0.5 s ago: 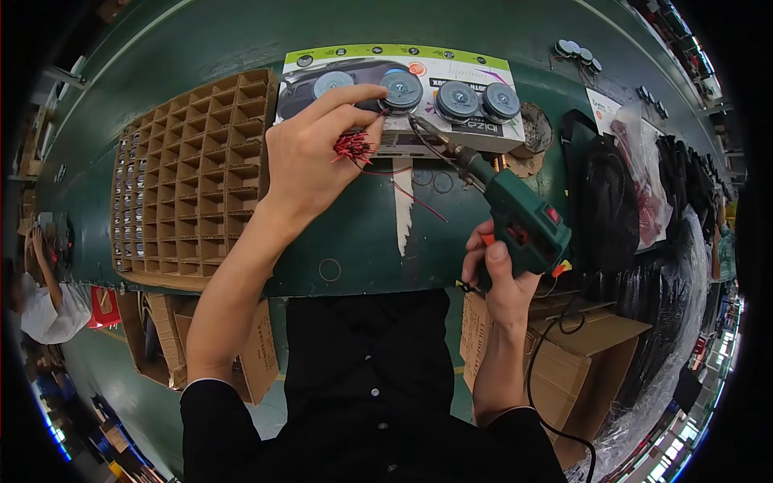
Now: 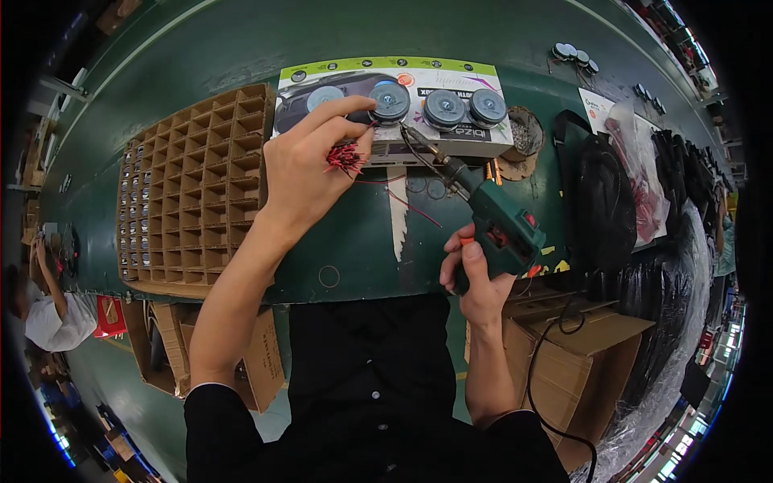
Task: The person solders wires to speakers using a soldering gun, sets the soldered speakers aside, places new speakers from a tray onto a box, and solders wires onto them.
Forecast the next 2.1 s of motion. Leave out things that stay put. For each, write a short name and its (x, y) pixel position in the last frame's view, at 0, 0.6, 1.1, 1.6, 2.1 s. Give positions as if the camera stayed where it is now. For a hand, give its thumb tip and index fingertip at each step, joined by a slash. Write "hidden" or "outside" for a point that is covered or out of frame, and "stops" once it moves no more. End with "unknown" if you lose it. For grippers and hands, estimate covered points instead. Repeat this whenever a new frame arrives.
green soldering gun: (500, 222) (513, 209) (514, 209) (519, 214) (535, 235)
bundle of red and black wires: (345, 158) (353, 161) (375, 161) (375, 161) (365, 167)
left hand: (367, 133)/(361, 133) (378, 139)/(378, 125) (381, 143)/(387, 126) (384, 142)/(387, 126) (384, 138)/(380, 108)
right hand: (472, 241)/(465, 228) (488, 223)/(475, 217) (482, 225)/(475, 226) (488, 236)/(478, 222) (475, 246)/(483, 223)

